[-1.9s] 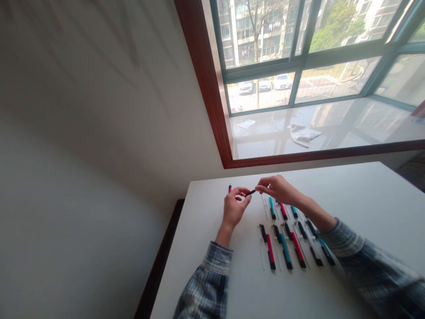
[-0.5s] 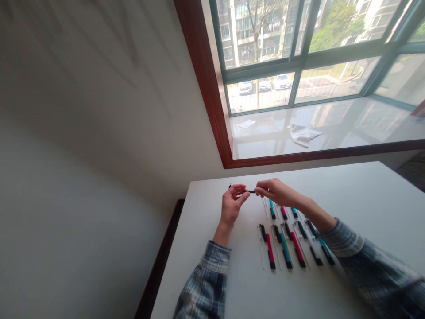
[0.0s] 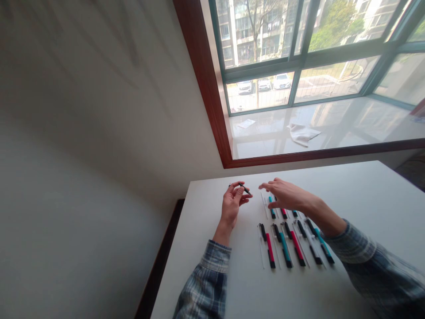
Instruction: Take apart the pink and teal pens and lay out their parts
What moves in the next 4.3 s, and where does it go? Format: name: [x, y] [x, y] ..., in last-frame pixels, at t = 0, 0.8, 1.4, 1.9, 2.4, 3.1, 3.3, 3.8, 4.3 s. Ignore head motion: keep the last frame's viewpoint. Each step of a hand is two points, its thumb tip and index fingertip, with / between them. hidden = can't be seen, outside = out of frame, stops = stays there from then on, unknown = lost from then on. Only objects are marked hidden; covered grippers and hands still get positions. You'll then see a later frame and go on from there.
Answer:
teal pen barrel with black grip: [272, 208] [272, 207] [255, 198] [250, 198] stops
left hand: [245, 187]/[244, 184] [251, 192]/[248, 187] [254, 190]/[253, 186] [251, 192]/[250, 189] [254, 195]/[253, 191] stops
right hand: [267, 206]/[257, 191] [275, 214]/[261, 195] [260, 206]/[242, 180] [264, 194]/[258, 187] [268, 198]/[266, 199] [259, 180]/[256, 179] [258, 182]/[257, 183] [258, 180]/[257, 180] [256, 186]/[257, 186]

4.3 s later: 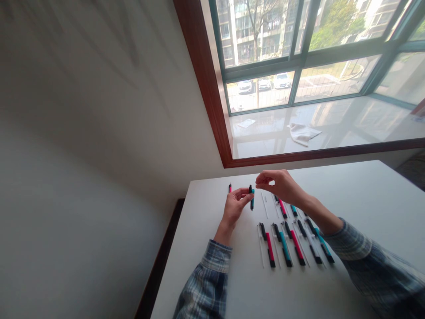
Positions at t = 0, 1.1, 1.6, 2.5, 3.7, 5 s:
black pen top with clip: [250, 190] [251, 189] [250, 189] [245, 183] [237, 183] [244, 186]
teal pen barrel with black grip: [252, 199] [254, 201] [253, 198] [249, 189] [241, 188] [249, 191]
thin white ink refill: [265, 206] [265, 206] [265, 206] [267, 206] [257, 186] [247, 180]
left hand: [256, 195]/[254, 190] [257, 195]/[256, 190] [257, 195]/[255, 191] [252, 188]/[250, 184] [243, 187]/[240, 182] [250, 190]/[247, 187]
right hand: [256, 185]/[257, 185] [254, 191]/[252, 190] [254, 190]/[254, 189] [264, 198]/[267, 198] [261, 187]/[257, 186] [267, 191]/[263, 194]

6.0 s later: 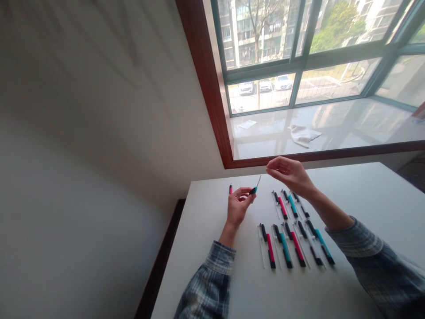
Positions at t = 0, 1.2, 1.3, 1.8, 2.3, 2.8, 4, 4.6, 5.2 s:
black pen top with clip: [252, 191] [255, 190] [255, 190] [256, 189] [266, 167] [270, 163] [268, 170] [266, 172] [266, 173]
small pen spring: [266, 171] [259, 183] [258, 184] hidden hidden hidden hidden hidden hidden
right hand: [268, 172]/[267, 170] [259, 185]/[258, 186] [259, 185]/[257, 187] [258, 190]/[257, 186] [270, 167]/[267, 165] [273, 163]/[271, 159] [270, 172]/[268, 163] [269, 174]/[266, 165] [269, 176]/[265, 166]

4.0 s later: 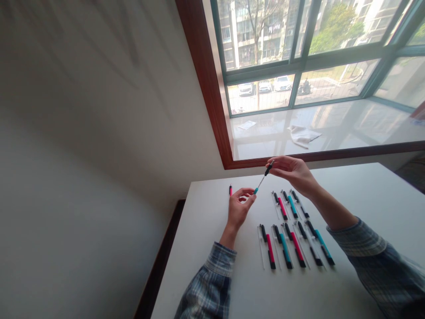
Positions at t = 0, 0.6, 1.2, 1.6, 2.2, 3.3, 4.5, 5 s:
black pen top with clip: [268, 170] [267, 172] [266, 173] [266, 174] [261, 181] [261, 185] stops
right hand: [271, 172]/[268, 162] [269, 174]/[266, 165] [269, 175]/[265, 166] [268, 176]/[265, 168] [264, 182]/[258, 176] [265, 184]/[264, 183] [264, 187]/[264, 184] [262, 189]/[264, 185]

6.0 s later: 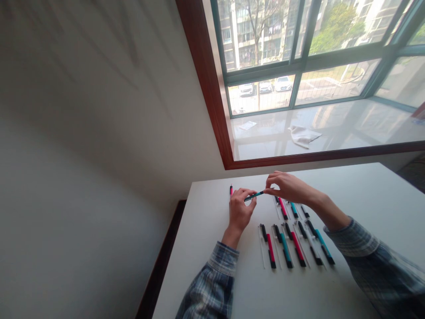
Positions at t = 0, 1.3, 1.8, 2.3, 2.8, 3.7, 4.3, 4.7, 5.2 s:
black pen top with clip: [260, 193] [243, 186] [236, 186] [238, 186] [239, 184] [236, 187] stops
teal pen barrel with black grip: [250, 198] [256, 192] [247, 198] [245, 199] [246, 198] [238, 199] [234, 198] stops
left hand: [255, 197]/[259, 194] [247, 189]/[236, 178] [239, 185]/[229, 176] [240, 186]/[234, 178] [241, 184]/[236, 177] [213, 181]/[218, 178] stops
right hand: [262, 191]/[268, 193] [262, 199]/[267, 201] [254, 211]/[249, 198] [253, 212]/[246, 208] [253, 214]/[246, 212] [241, 214]/[236, 212] [235, 214]/[233, 213] stops

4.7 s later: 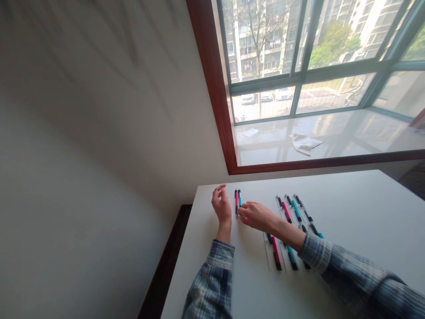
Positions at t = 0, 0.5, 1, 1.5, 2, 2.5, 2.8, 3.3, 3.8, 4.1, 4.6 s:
black pen top with clip: [280, 201] [280, 201] [280, 201] [280, 201] [280, 201] [280, 201] [280, 199] [263, 193] [262, 199] [264, 202] [273, 205]
left hand: [223, 189]/[226, 186] [222, 189]/[226, 186] [225, 189]/[229, 186] [243, 192]/[247, 191] [248, 196]/[253, 195] [247, 195]/[251, 194] [246, 195]/[251, 194] [265, 194]/[262, 192] [267, 201]/[263, 199] [268, 204]/[268, 201] [274, 206]/[275, 205]
right hand: [241, 218]/[240, 217] [241, 218]/[239, 217] [273, 197]/[266, 194] [288, 202]/[279, 186] [285, 206]/[272, 186] [284, 206]/[271, 189] [284, 204]/[272, 190] [267, 199]/[254, 184] [282, 190]/[280, 193] [279, 193]/[278, 196] [300, 199]/[296, 195]

